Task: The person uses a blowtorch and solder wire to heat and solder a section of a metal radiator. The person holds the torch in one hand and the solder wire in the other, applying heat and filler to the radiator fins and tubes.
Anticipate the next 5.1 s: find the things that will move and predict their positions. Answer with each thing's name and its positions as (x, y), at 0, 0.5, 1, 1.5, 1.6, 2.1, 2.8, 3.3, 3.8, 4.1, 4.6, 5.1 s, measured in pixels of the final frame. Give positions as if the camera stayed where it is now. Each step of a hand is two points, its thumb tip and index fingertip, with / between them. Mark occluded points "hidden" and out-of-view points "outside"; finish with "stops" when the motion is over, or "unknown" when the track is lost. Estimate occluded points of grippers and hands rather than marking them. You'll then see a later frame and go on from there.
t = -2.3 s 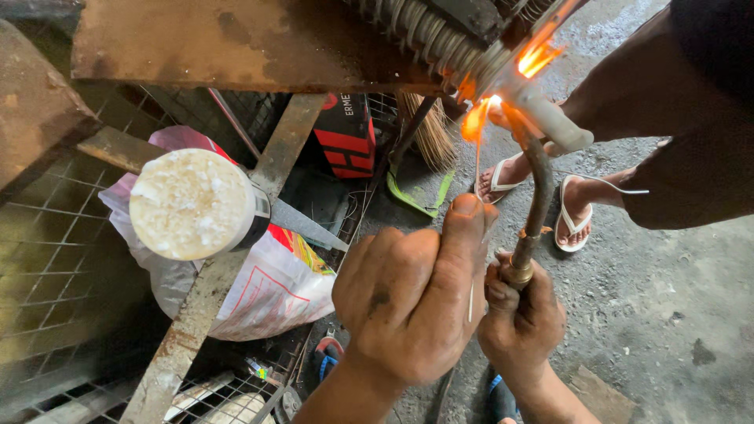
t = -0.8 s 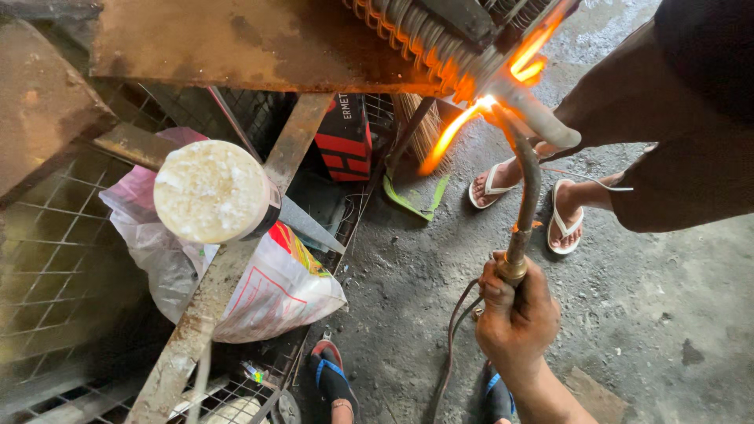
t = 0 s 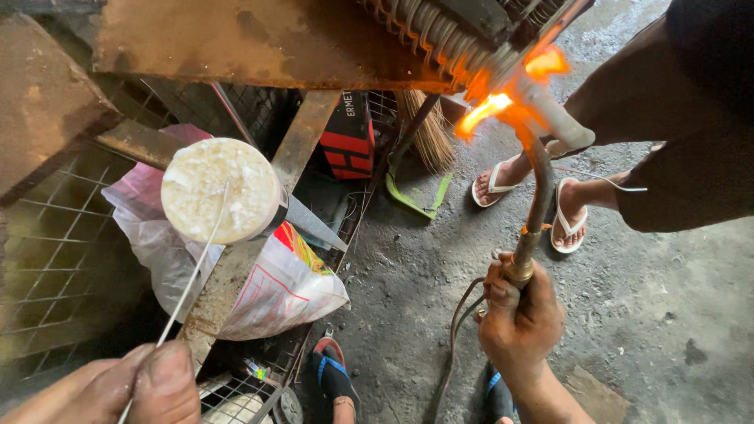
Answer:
brass gas blowtorch: (525, 250) (524, 253) (526, 254) (523, 254) (524, 253) (527, 253) (528, 249) (524, 249) (527, 249) (524, 253) (533, 266) (615, 313)
thin silver solder rod: (188, 289) (401, 246) (453, 180) (451, 199) (455, 194) (465, 169) (477, 167) (410, 233) (309, 327) (227, 320) (216, 289) (221, 317)
left hand: (166, 321)/(127, 327) (385, 280)/(356, 273) (446, 226)/(425, 202) (437, 254)/(411, 230) (445, 248)/(418, 227) (455, 224)/(430, 198) (470, 230)/(444, 202) (402, 302)/(371, 294) (259, 372)/(242, 363) (235, 382)/(222, 372) (206, 372)/(191, 364) (169, 393)/(141, 384)
right hand: (502, 278)/(507, 259) (500, 277)/(506, 257) (505, 277)/(508, 258) (500, 277)/(505, 259) (499, 277)/(505, 258) (503, 276)/(507, 258) (504, 271)/(507, 257) (500, 270)/(506, 255) (501, 272)/(505, 255) (501, 276)/(507, 261) (509, 295)/(516, 278) (624, 359)/(604, 336)

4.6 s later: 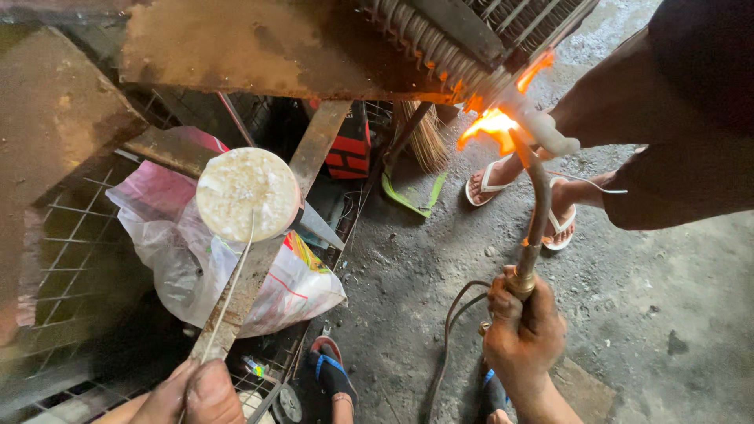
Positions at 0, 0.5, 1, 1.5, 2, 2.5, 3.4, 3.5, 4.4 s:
brass gas blowtorch: (525, 261) (600, 302) (565, 256) (544, 265) (541, 273) (531, 284) (542, 272) stops
thin silver solder rod: (231, 290) (247, 315) (398, 190) (433, 164) (410, 227) (360, 279) (158, 323) (144, 326) (455, 170)
left hand: (226, 367)/(211, 359) (206, 382)/(183, 375) (378, 227)/(360, 214) (432, 193)/(410, 177) (404, 290)/(392, 280) (344, 371)/(324, 375) (134, 406)/(117, 414) (130, 403)/(116, 412) (457, 208)/(441, 193)
right hand: (504, 288)/(511, 272) (608, 342)/(590, 323) (603, 290)/(578, 273) (582, 297)/(560, 282) (582, 307)/(563, 289) (574, 318)/(554, 299) (578, 303)/(561, 286) (578, 302)/(560, 285) (576, 307)/(555, 288)

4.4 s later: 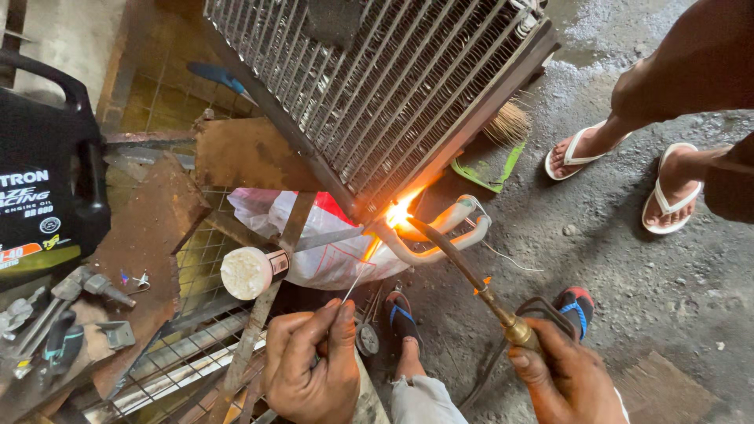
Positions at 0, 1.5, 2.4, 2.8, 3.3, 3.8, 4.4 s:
brass gas blowtorch: (501, 314) (493, 309) stops
thin silver solder rod: (356, 280) (376, 279) (376, 279) (375, 278) (373, 278) (311, 319) (212, 363)
left hand: (350, 308)/(333, 304) (371, 312)/(359, 306) (375, 313)/(360, 308) (375, 315)/(358, 309) (377, 309)/(359, 302) (312, 373)/(293, 365) (288, 369)/(270, 366)
right hand: (512, 350)/(520, 324) (503, 344)/(510, 322) stops

